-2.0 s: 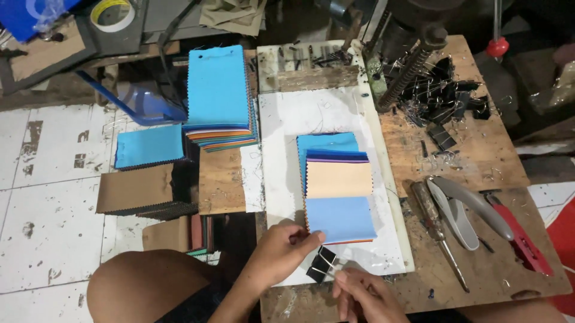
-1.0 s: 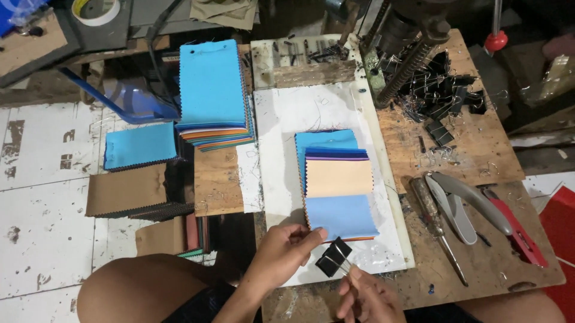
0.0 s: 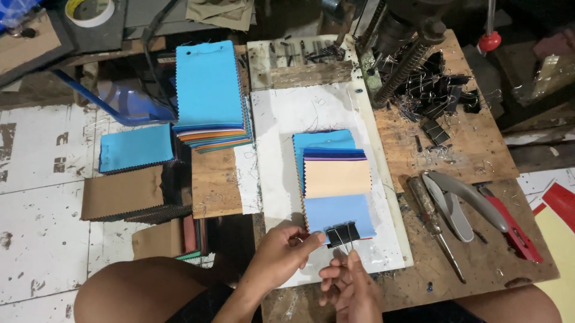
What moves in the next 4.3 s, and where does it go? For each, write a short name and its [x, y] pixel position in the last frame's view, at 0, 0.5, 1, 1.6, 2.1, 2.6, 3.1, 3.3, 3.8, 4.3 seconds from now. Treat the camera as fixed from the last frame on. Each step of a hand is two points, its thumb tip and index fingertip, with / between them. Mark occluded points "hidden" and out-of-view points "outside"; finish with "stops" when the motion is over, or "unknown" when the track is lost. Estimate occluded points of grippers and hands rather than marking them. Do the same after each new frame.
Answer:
blue-topped fabric swatch booklet: [333, 186] [333, 187] [338, 190] [333, 188] [332, 195] [335, 198] [334, 199] [332, 199] [334, 199] [334, 206]
black binder clip: [342, 236] [342, 234] [342, 237] [346, 250] [350, 257] [356, 261] [354, 262] [352, 261] [351, 261] [364, 264]
left hand: [324, 234]/[313, 252] [322, 233]/[307, 246] [325, 201]/[305, 175] [334, 232]/[298, 199] [331, 241]/[298, 210] [326, 234]/[282, 204] [309, 198]/[275, 167] [302, 192]/[278, 163] [308, 192]/[287, 164] [283, 163]/[286, 148]
right hand: [357, 253]/[331, 264] [356, 249]/[325, 252] [366, 187]/[377, 155] [365, 223]/[370, 193] [370, 223]/[371, 193] [423, 198]/[426, 174] [454, 192]/[475, 165] [383, 177]/[376, 160] [353, 166]/[352, 153] [351, 166]/[349, 160]

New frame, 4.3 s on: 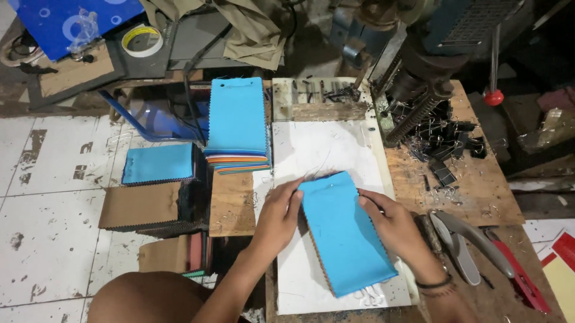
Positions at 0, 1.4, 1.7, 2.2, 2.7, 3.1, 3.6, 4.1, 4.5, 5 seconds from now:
blue-topped fabric swatch booklet: [344, 234] [337, 242] [328, 241] [332, 238] [335, 232] [337, 230] [334, 227] [350, 240] [351, 239] [343, 240]
gray stapler: [467, 243] [327, 236] [328, 235] [324, 230] [323, 232] [321, 232] [315, 231] stops
left hand: [300, 189]/[302, 175] [293, 243]/[298, 219] [291, 235]/[294, 213] [298, 228]/[298, 219] [300, 227]/[301, 219] [299, 223]/[296, 226] [297, 224]/[295, 224] [295, 225]/[296, 224] [295, 225]/[294, 224] [294, 225]/[291, 228]
right hand: [362, 198]/[360, 191] [324, 245]/[316, 219] [329, 245]/[323, 220] [326, 240]/[326, 221] [327, 244]/[324, 222] [328, 247]/[321, 224] [340, 252]/[318, 233] [318, 252]/[308, 219] [320, 250]/[310, 216] [316, 242]/[309, 214]

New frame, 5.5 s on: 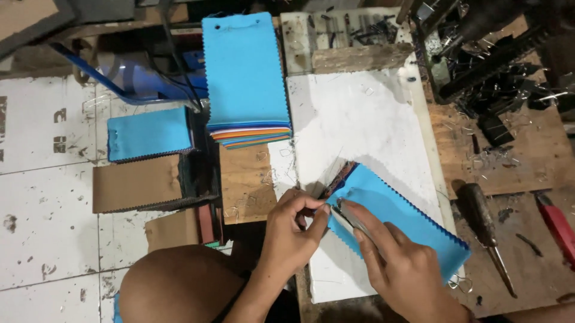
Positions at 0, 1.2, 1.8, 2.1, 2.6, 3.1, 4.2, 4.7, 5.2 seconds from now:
blue-topped fabric swatch booklet: [395, 229] [402, 229] [365, 212] [402, 223] [394, 222] [385, 217] [376, 201] [391, 203] [391, 204]
black binder clip: [462, 284] [450, 280] [373, 281] [411, 297] [412, 301] [405, 294] [349, 268] [351, 259] [346, 257]
gray stapler: [361, 229] outside stops
left hand: [326, 208]/[326, 211] [349, 251]/[326, 206] [324, 207]/[317, 187] [419, 266]/[372, 204] [383, 288]/[368, 248] [372, 294]/[381, 274] [349, 241]/[331, 241] [372, 235]/[347, 233] [359, 236]/[316, 213]
right hand: [362, 238]/[349, 205] [504, 230]/[474, 206] [511, 239]/[464, 185] [479, 248]/[442, 193] [436, 275]/[418, 243] [429, 286]/[418, 260] [415, 151]/[410, 139] [440, 165]/[431, 161] [438, 152]/[431, 151]

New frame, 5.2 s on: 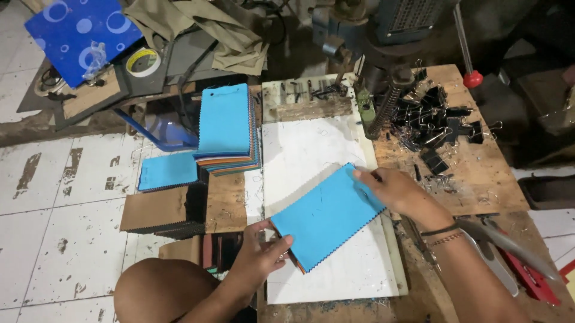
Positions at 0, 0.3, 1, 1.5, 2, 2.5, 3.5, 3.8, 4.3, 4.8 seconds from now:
blue-topped fabric swatch booklet: [329, 217] [328, 217] [332, 197] [351, 152] [333, 135] [329, 135] stops
black binder clip: [281, 254] hidden hidden hidden hidden hidden hidden [276, 133] [278, 128] [280, 126]
left hand: [289, 235]/[270, 224] [287, 228]/[267, 220] [292, 203]/[275, 189] [313, 144]/[294, 136] [301, 128]/[280, 124] [293, 129]/[274, 123] [308, 152]/[298, 132] [296, 167]/[298, 150] [293, 162]/[298, 149] [297, 161]/[300, 147]
right hand: [354, 172]/[368, 176] [348, 175]/[375, 192] [366, 167]/[370, 161] [387, 131]/[395, 127] [377, 114]/[381, 117] [379, 114]/[382, 113] [379, 120]/[374, 110] [379, 119]/[373, 112] [376, 151]/[382, 141] [374, 153]/[379, 140]

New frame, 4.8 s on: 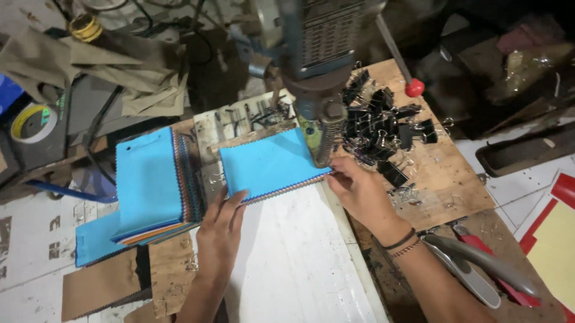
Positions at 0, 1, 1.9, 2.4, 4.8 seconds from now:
drill press lever with red knob: [400, 59] [400, 59] [400, 59] [400, 59] [454, 40]
left hand: [245, 207]/[243, 193] [251, 208]/[248, 191] [302, 185]/[293, 163] [321, 187]/[308, 163] [320, 186]/[300, 147]
right hand: [327, 181]/[330, 165] [323, 145]/[318, 146] [315, 147]/[323, 147] [318, 147]/[324, 146] [509, 61]/[486, 56]

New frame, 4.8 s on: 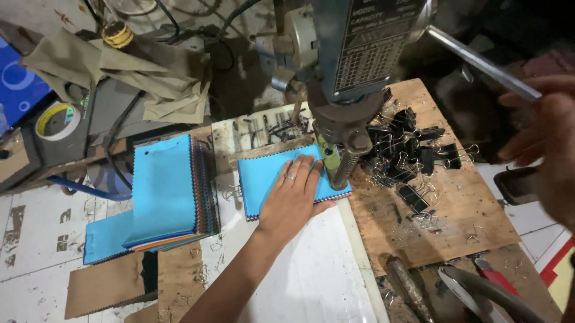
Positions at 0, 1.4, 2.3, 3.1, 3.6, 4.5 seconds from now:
drill press lever with red knob: [490, 67] [427, 77] [459, 7] [456, 86] [427, 67] [415, 53]
right hand: [554, 96]/[525, 87] [420, 104]/[418, 88] [413, 43]/[422, 2] outside outside [553, 24]/outside

